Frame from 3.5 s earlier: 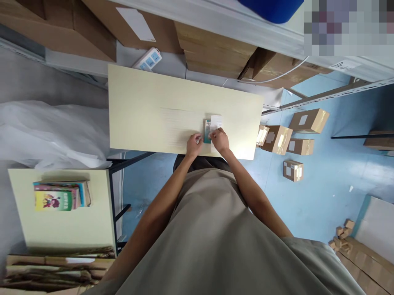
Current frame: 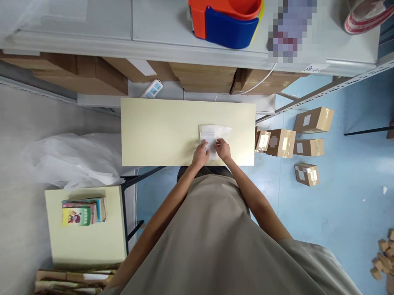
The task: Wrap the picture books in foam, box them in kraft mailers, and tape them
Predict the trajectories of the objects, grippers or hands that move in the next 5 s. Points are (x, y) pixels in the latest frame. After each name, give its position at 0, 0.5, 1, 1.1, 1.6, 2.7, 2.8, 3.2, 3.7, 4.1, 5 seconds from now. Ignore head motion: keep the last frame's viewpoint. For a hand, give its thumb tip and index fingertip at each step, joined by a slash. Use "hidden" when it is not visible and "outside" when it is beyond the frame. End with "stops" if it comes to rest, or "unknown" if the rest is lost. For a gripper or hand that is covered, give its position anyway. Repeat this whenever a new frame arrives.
white foam wrapping sheet: (212, 138) (207, 139) (192, 140) (191, 140) (169, 138) (133, 116) (131, 116) (134, 121) stops
left hand: (208, 150)/(210, 142) (208, 149)/(207, 143) (188, 146)/(187, 144) (188, 147)/(187, 144) (167, 148)/(165, 142) (124, 122)/(129, 118) (120, 124)/(126, 119) (84, 142)/(98, 142) (70, 226)/(91, 215) outside outside
right hand: (215, 146)/(215, 141) (208, 143)/(210, 143) (196, 146)/(198, 143) (195, 147)/(199, 144) (170, 146)/(179, 145) (130, 140)/(127, 128) (130, 139)/(128, 129) (124, 144)/(127, 136) (105, 212)/(107, 207) outside/(67, 294) outside

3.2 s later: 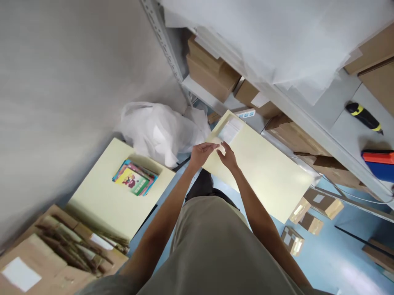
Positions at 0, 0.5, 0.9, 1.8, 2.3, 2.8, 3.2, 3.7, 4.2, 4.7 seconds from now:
kraft mailer box with white label: (25, 275) (25, 275) (25, 275) (47, 272) (34, 287) outside outside (171, 270) (249, 237) (272, 203)
left hand: (216, 145)/(217, 146) (199, 220)/(201, 212) outside/(153, 293) outside outside outside outside outside/(135, 287) (220, 241)/(217, 231) (249, 184)/(243, 182)
right hand: (217, 150)/(219, 143) (200, 211)/(197, 203) (156, 289)/(156, 273) (87, 284)/(94, 267) outside/(77, 280) outside/(59, 294) outside/(123, 279) (222, 282)/(227, 257) (284, 254)/(279, 239) (294, 226)/(289, 219)

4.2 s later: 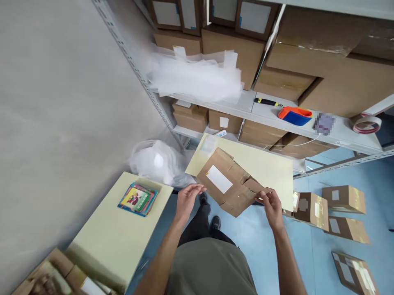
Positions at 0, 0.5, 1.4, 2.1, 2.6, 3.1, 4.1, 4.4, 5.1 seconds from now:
kraft mailer box with white label: (227, 182) (234, 153) (242, 144) (257, 162) (256, 156) stops
left hand: (202, 185)/(202, 187) (213, 145)/(213, 151) (221, 136)/(220, 142) (239, 156)/(238, 159) (240, 152)/(237, 157) (236, 156)/(236, 158) (241, 156)/(238, 155) (240, 158)/(237, 156) (236, 161)/(237, 153)
right hand: (262, 192)/(262, 190) (261, 169)/(263, 173) (269, 160)/(271, 162) (274, 165)/(272, 163) (270, 161)/(265, 163) (266, 158)/(264, 163) (266, 156)/(269, 156) (265, 151)/(264, 155) (267, 149)/(265, 156)

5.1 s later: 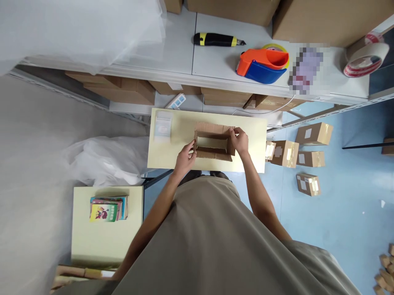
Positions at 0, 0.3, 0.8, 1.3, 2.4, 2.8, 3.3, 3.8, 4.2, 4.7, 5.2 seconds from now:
orange and blue tape dispenser: (263, 65) (263, 65) (263, 65) (263, 65) (263, 65) (263, 65) (263, 65) (261, 66) (234, 104) (200, 141) (189, 156)
left hand: (196, 151)/(196, 140) (195, 150)/(197, 141) (199, 147)/(195, 137) (204, 151)/(191, 131) (195, 143)/(195, 139) (200, 143)/(200, 139) (200, 138)/(200, 135) (230, 84)/(232, 88) (210, 123)/(214, 122) (183, 146)/(187, 144) (170, 143)/(178, 145)
right hand: (230, 127)/(231, 133) (230, 126)/(230, 132) (236, 141)/(238, 137) (227, 141)/(233, 131) (229, 142)/(228, 140) (232, 142)/(231, 141) (234, 137)/(233, 136) (253, 75)/(264, 60) (225, 111)/(232, 107) (191, 150)/(202, 145) (183, 168)/(196, 159)

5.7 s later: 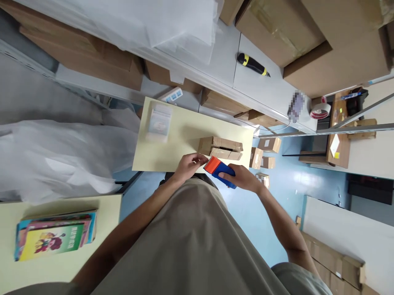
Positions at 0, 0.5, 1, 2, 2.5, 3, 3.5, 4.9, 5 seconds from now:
kraft mailer box with white label: (222, 148) (219, 148) (218, 148) (225, 150) (226, 151) (230, 150) stops
orange and blue tape dispenser: (220, 171) (242, 156) (237, 152) (243, 157) (248, 155) (243, 153) (250, 151) (248, 152) (247, 152)
left hand: (209, 158)/(206, 160) (205, 142)/(203, 146) (206, 147)/(207, 146) (217, 152)/(219, 144) (216, 156)/(217, 144) (228, 161)/(230, 142) stops
right hand: (217, 175)/(227, 177) (237, 157)/(252, 165) (230, 152)/(245, 160) (237, 158)/(252, 166) (243, 157)/(252, 161) (242, 154)/(244, 152) (248, 154)/(250, 154) stops

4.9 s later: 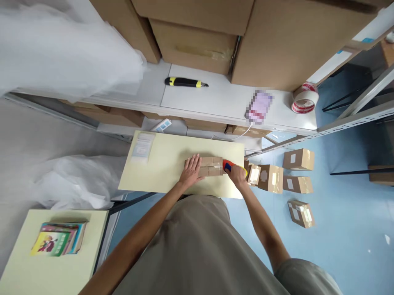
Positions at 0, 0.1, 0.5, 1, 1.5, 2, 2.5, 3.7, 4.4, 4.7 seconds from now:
kraft mailer box with white label: (206, 166) (206, 167) (207, 170) (204, 173) (204, 167) (205, 167) (204, 168) (193, 168) (190, 168) (189, 167)
orange and blue tape dispenser: (233, 169) (232, 169) (233, 154) (221, 96) (218, 98) stops
left hand: (205, 177)/(202, 158) (204, 178)/(202, 158) (216, 172)/(217, 151) (216, 133)/(212, 107) (188, 161)/(185, 153) (199, 167)/(193, 170) (198, 167)/(192, 169) (177, 168)/(178, 164) (170, 178)/(165, 167) (177, 173)/(179, 168)
right hand: (228, 170)/(232, 170) (230, 170)/(234, 172) (231, 159)/(238, 159) (218, 107)/(221, 100) (221, 134)/(224, 123) (217, 166)/(222, 165) (210, 163)/(220, 164) (210, 167)/(209, 166) (217, 171)/(215, 166) (203, 167)/(202, 159)

